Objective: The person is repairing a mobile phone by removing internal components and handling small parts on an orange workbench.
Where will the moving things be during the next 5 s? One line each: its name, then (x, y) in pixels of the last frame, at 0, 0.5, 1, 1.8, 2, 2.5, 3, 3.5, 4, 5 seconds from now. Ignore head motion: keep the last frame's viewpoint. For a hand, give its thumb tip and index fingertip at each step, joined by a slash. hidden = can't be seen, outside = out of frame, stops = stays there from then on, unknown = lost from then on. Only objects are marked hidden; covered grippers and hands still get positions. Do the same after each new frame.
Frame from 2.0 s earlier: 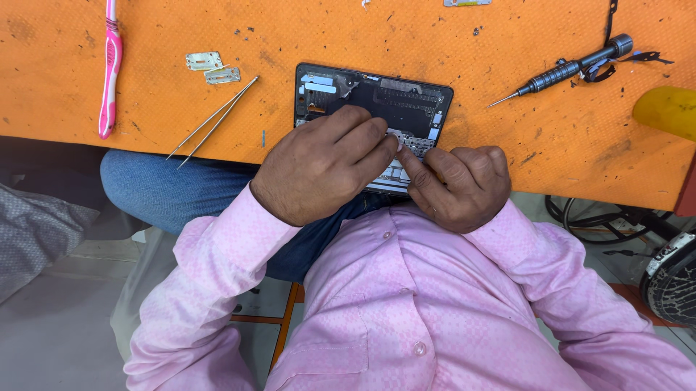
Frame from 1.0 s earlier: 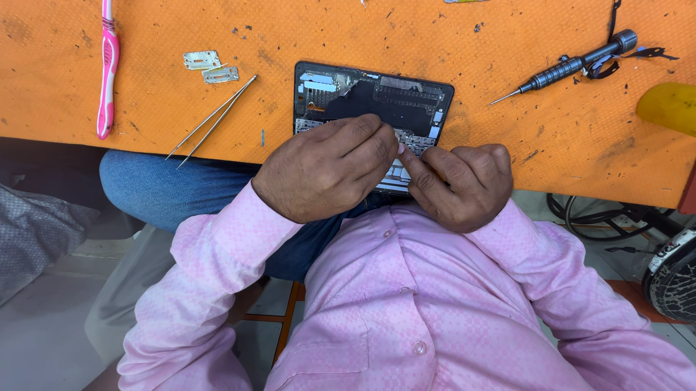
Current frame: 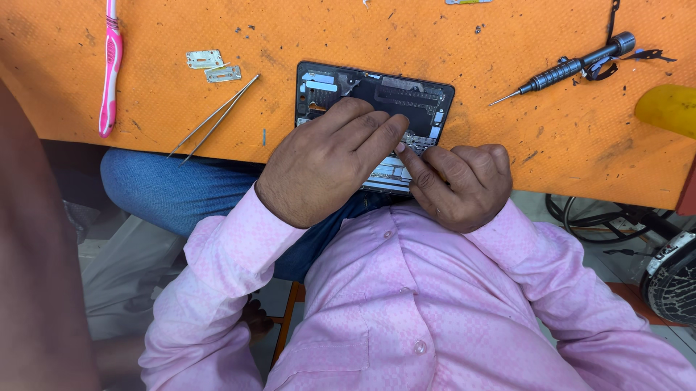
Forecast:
small metal plate with yellow strip: hidden hidden (412, 74) (400, 12) stops
small grey metal plate: (223, 74) (223, 74) (223, 74) (233, 78) (279, 94) (396, 135) (403, 135) (402, 136) (402, 136) (391, 138)
left hand: (378, 151)/(398, 117) (383, 152)/(396, 118) (377, 92)/(394, 59) (220, 87)/(220, 74) (213, 86)/(214, 86) (377, 143)/(378, 129) (380, 156)/(392, 132) (384, 159)/(389, 139) (380, 167)/(386, 139) (376, 171)/(377, 140)

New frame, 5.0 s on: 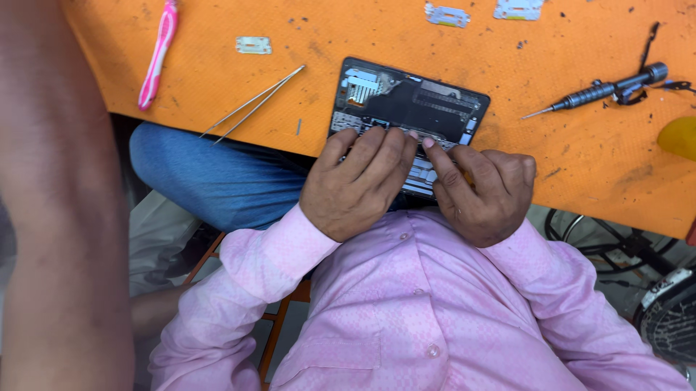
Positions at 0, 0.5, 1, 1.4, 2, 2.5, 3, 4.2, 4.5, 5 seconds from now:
small grey metal plate: (416, 137) (398, 144) stops
dark precision screwdriver: hidden hidden hidden hidden hidden (192, 58) (212, 75) (357, 139) (383, 152) hidden
left hand: (401, 166)/(407, 135) (327, 130)/(338, 109) unknown
right hand: (443, 168)/(429, 143) (447, 172)/(426, 145) (444, 174)/(424, 145) (443, 174)/(423, 145) (444, 173)/(423, 145) (445, 172)/(424, 144) (445, 174)/(423, 146) (438, 177)/(420, 148) (440, 178)/(423, 150) (433, 178)/(425, 157)

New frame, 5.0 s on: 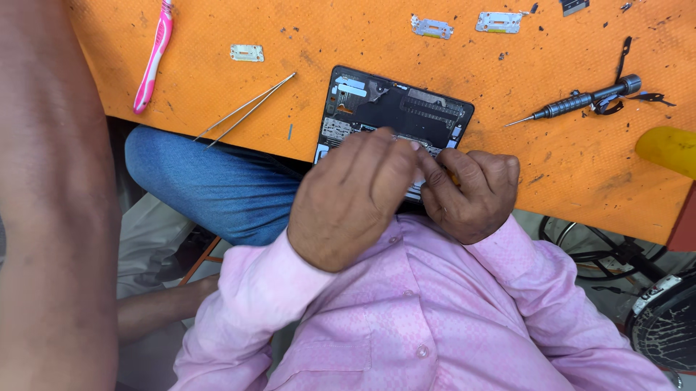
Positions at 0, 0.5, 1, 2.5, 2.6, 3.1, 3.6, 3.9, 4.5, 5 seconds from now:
dark precision screwdriver: hidden hidden hidden (233, 47) (236, 48) (344, 126) (376, 140) stops
left hand: (408, 181)/(412, 145) (406, 174)/(413, 142) (417, 181)/(431, 151) (260, 40)/(212, 38) (263, 40)/(215, 36) (371, 136)/(328, 119) (395, 149)/(365, 125) stops
right hand: (430, 175)/(422, 154) (429, 173)/(423, 154) (424, 172)/(428, 158) (432, 173)/(413, 144) stops

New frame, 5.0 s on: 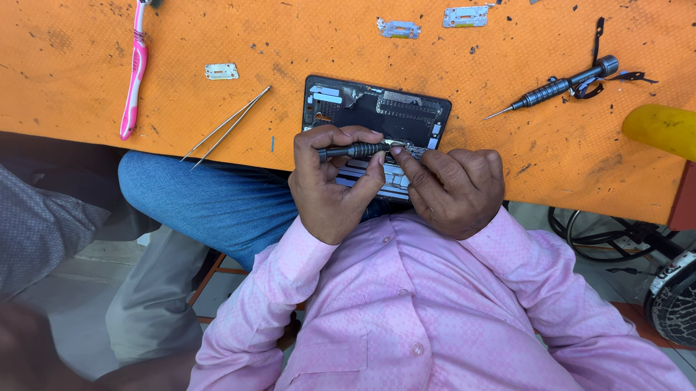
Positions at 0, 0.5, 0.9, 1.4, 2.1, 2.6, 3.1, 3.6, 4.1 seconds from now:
dark precision screwdriver: (357, 150) (364, 154) hidden hidden hidden hidden (174, 80) (167, 81) (167, 81)
left hand: (380, 156)/(343, 136) (390, 156)/(352, 139) (423, 191)/(434, 165) (413, 181)/(419, 152) (416, 191)/(428, 153) (426, 202)/(435, 180) (183, 91)/(167, 97) (178, 116)/(163, 113) (332, 207)/(315, 204)
right hand: (414, 175)/(398, 151) (414, 172)/(400, 152) (405, 177)/(423, 164) (402, 182)/(416, 167) (402, 183)/(416, 167) (410, 176)/(425, 165) (426, 174)/(404, 146) (412, 157)/(407, 139) (415, 150)/(408, 134)

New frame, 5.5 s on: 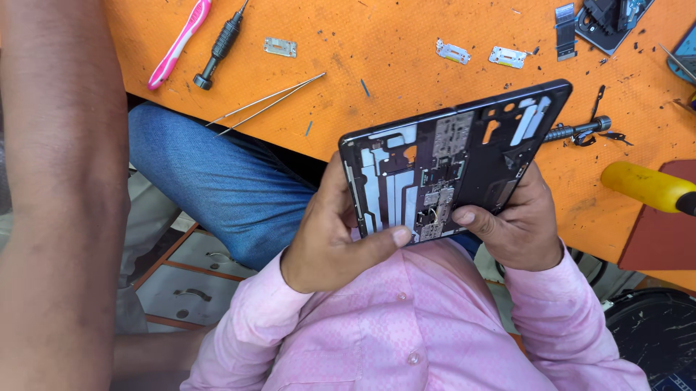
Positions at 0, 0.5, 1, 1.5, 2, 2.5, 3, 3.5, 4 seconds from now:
opened foldable phone frame: (446, 163) (447, 157) (450, 153) (460, 148) (449, 145) (438, 144) (468, 172) (468, 174) (473, 189)
left hand: (401, 233)/(381, 150) (407, 214)/(405, 193) (414, 212)/(407, 194) (419, 214)/(404, 195) (415, 210)/(401, 193) (403, 214)/(395, 190) (415, 222)/(410, 193) (418, 219)/(416, 187) (416, 225)/(415, 193)
right hand: (459, 213)/(468, 162) (447, 205)/(477, 151) (451, 198)/(486, 136) (448, 204)/(449, 194) (455, 200)/(467, 201) (495, 219)/(520, 213) (452, 216)/(505, 162) (451, 218)/(515, 165) (445, 227)/(524, 180)

